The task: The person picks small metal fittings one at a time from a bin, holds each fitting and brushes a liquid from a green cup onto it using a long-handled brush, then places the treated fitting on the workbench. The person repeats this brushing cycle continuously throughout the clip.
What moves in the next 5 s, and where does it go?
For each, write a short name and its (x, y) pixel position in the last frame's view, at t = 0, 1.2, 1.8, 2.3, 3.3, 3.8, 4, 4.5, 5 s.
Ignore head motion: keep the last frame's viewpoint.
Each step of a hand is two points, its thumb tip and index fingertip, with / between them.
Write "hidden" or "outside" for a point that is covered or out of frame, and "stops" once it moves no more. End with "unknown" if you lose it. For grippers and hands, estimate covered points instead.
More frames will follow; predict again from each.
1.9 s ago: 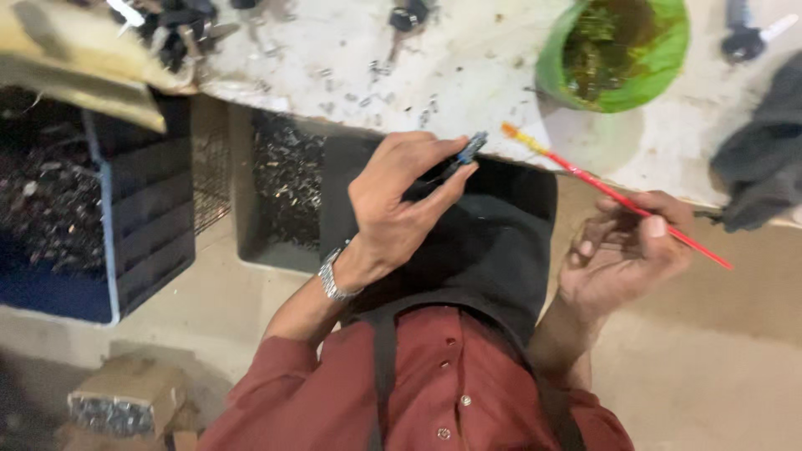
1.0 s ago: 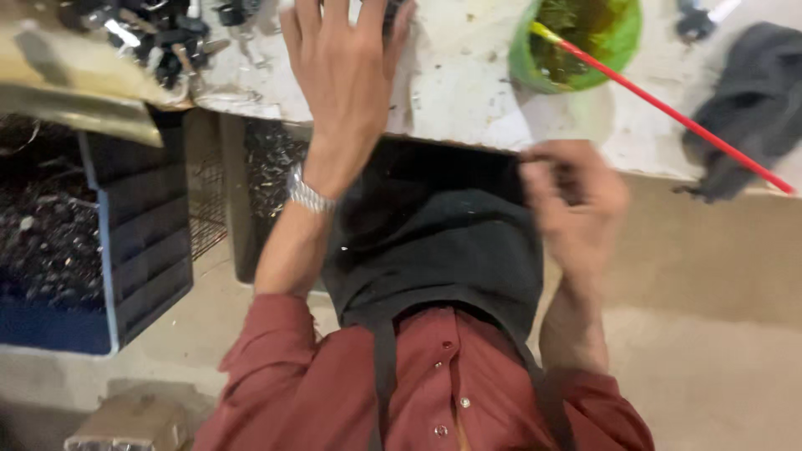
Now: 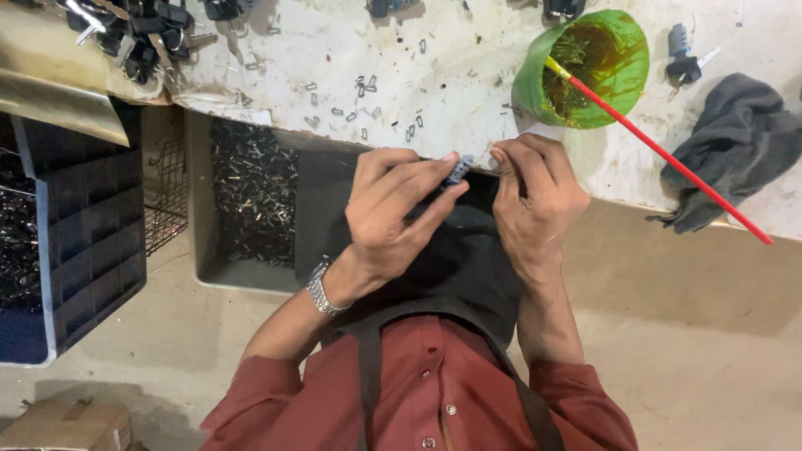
red long-handled brush: (658, 149) (658, 149) (658, 149) (658, 149) (636, 196) (681, 130) stops
grey lock cylinder with key: (456, 172) (494, 207) hidden hidden (504, 163) hidden hidden hidden hidden
grey lock cylinder with key: (388, 5) (388, 5) (388, 5) (388, 5) (388, 5) (388, 5) outside (408, 147) (475, 192)
left hand: (458, 184)/(449, 155) (490, 219)/(488, 195) (482, 205)/(488, 181) (477, 170)/(482, 135) (498, 174)/(499, 142) (358, 142)/(351, 106) (396, 9)/outside (420, 144)/(427, 124) (476, 202)/(483, 171)
right hand: (500, 151)/(507, 146) (506, 194)/(516, 191) (455, 107)/(461, 108) (680, 137)/(665, 138) (701, 219)/(663, 217) (610, 146)/(615, 140) (487, 184)/(509, 145) (543, 170)/(547, 166) (504, 205)/(514, 199)

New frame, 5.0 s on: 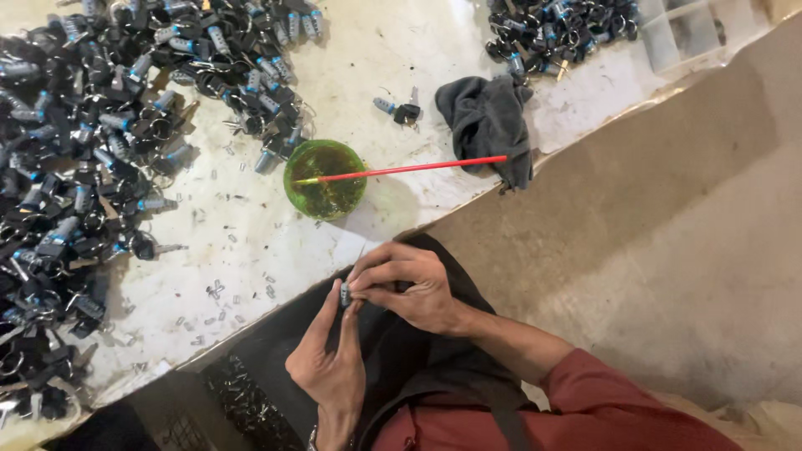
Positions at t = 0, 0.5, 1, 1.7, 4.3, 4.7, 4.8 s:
red long-handled brush: (401, 169) (401, 169) (401, 169) (448, 230) (437, 184) stops
grey lock cylinder with key: (345, 294) (354, 290) (337, 291) (312, 292) hidden hidden hidden
pile of lock cylinders with keys: (88, 138) (88, 138) (88, 138) (88, 138) (49, 260) (59, 242) (53, 243)
left hand: (351, 301)/(332, 280) (334, 309)/(331, 291) (351, 301)/(322, 280) (328, 300)/(298, 291) unknown
right hand: (362, 290)/(360, 283) (370, 289)/(373, 277) (398, 234)/(404, 217) (491, 211)/(474, 229) (66, 128)/(3, 79) (45, 102)/(88, 66) outside/(33, 110)

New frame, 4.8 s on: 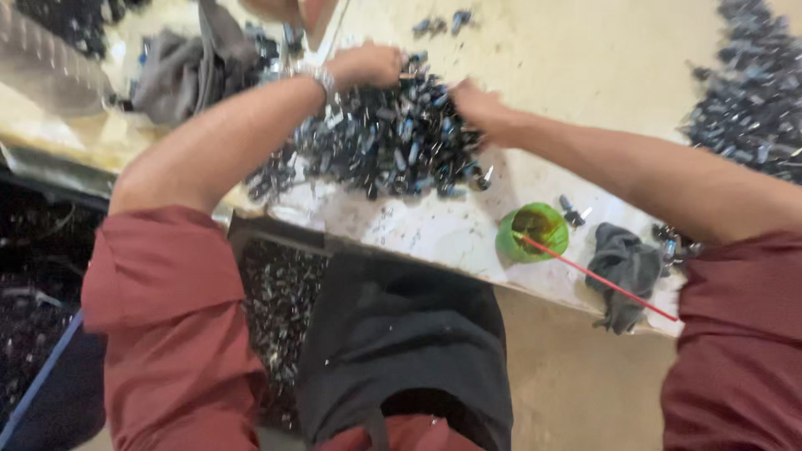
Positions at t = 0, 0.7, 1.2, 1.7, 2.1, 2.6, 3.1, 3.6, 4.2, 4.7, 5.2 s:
red long-handled brush: (597, 277) (597, 277) (597, 277) (597, 277) (597, 277) (597, 277) (597, 277) (585, 319) (569, 282) (589, 282) (589, 282)
grey lock cylinder with key: hidden hidden hidden (392, 154) (432, 266) (463, 300) (472, 303) (463, 284) (371, 267) hidden hidden
grey lock cylinder with key: hidden hidden hidden hidden (420, 215) (420, 215) (420, 215) (420, 215) (420, 215) (419, 233) (440, 275)
pile of lock cylinders with keys: (382, 135) (383, 191) stops
left hand: (428, 51)/(416, 52) (389, 28)/(393, 13) (430, 86)/(421, 71) (415, 150)/(405, 144) (420, 258)/(425, 249) (459, 305)/(455, 285) (460, 303)/(468, 290) (462, 295)/(457, 272) (386, 280)/(377, 257) (418, 242)/(415, 229) (434, 279)/(440, 272)
right hand: (430, 70)/(434, 83) (438, 16)/outside (381, 91)/(386, 89) (482, 331)/(472, 317) (475, 278)/(489, 246) (477, 307)/(485, 301) (475, 311)/(488, 311) (626, 350)/(606, 342) (589, 315)/(582, 310) (447, 294)/(476, 246) (465, 289)/(480, 269)

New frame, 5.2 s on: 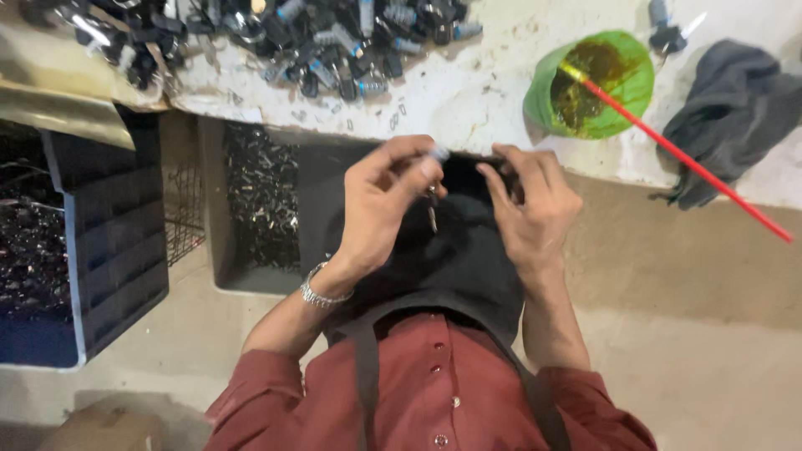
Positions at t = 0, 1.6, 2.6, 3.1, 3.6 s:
grey lock cylinder with key: (435, 160) hidden (462, 187) (483, 211) (478, 211)
left hand: (427, 165)/(436, 153) (426, 209)/(422, 203) (458, 205)/(453, 173) (476, 227)/(472, 198) (467, 227)/(467, 201)

